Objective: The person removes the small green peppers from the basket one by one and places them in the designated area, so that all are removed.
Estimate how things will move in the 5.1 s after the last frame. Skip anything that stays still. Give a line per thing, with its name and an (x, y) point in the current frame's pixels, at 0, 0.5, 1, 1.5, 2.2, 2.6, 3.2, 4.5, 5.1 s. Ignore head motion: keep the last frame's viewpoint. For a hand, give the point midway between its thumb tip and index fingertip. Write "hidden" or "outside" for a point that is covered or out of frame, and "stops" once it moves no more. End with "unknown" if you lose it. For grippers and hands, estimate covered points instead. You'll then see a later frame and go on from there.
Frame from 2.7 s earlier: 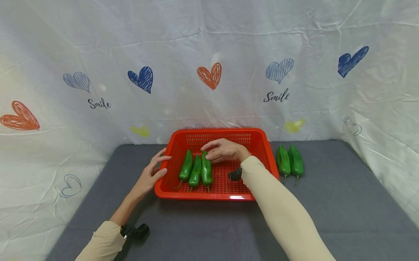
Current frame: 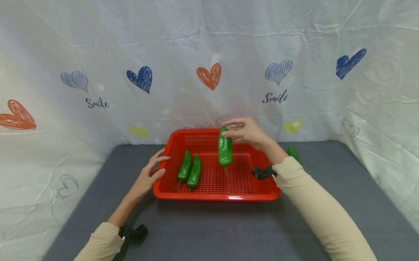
small green pepper: (225, 149) (237, 145) (250, 147) (262, 148) (282, 151) (294, 157) (305, 163) stops
right hand: (221, 130) (234, 127) (247, 129) (258, 130) (279, 131) (291, 139) (302, 144) (306, 145) (304, 147)

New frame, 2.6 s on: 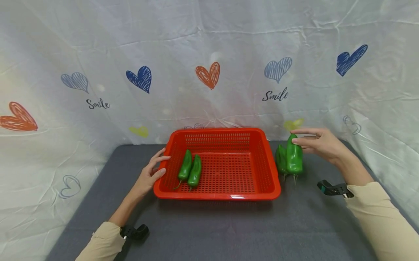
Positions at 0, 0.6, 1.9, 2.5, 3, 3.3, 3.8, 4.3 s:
small green pepper: (294, 156) (305, 161) stops
right hand: (291, 137) (303, 143) (307, 143) (305, 146) (311, 146) (313, 143) (302, 136) (285, 131)

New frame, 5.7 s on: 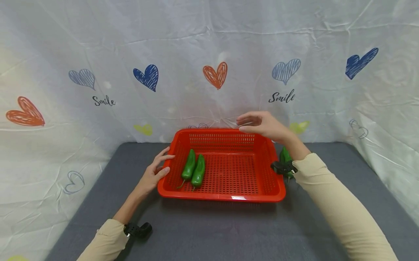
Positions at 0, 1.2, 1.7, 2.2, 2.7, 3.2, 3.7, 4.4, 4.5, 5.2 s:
small green pepper: (199, 171) (199, 171) (199, 171) (199, 171) (199, 171) (199, 172) (199, 170) (198, 165) (198, 164) (195, 158)
right hand: (237, 125) (208, 137) (201, 142) (197, 151) (198, 158) (198, 159) (199, 154) (197, 148) (197, 146) (194, 140)

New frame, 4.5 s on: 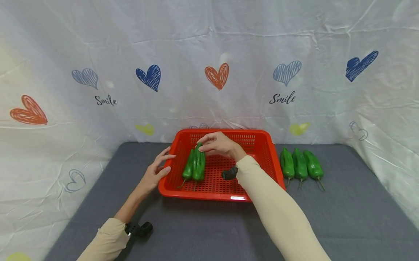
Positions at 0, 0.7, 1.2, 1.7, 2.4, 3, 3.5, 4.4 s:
small green pepper: (199, 164) (196, 158) (201, 153) (206, 149) (221, 146) (246, 144) (267, 142) (296, 150)
right hand: (198, 147) (195, 140) (200, 136) (206, 130) (222, 127) (246, 125) (268, 124) (299, 131)

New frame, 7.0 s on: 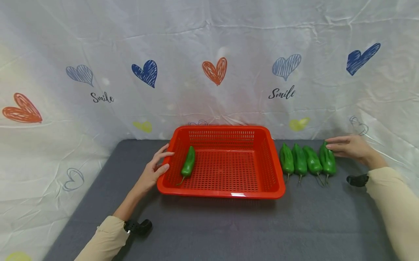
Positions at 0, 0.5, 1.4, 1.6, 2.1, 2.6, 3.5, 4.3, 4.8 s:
right hand: (325, 146) (326, 145) (327, 135) (320, 131) (292, 123) (269, 118) (236, 115) (208, 124) (197, 132)

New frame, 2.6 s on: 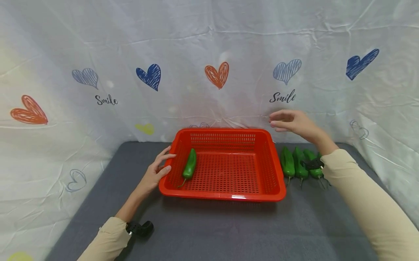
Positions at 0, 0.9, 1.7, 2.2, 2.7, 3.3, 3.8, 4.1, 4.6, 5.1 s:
right hand: (270, 121) (237, 118) (210, 127) (199, 135) (193, 140) (194, 150) (190, 153) (188, 154) (186, 151) (189, 146)

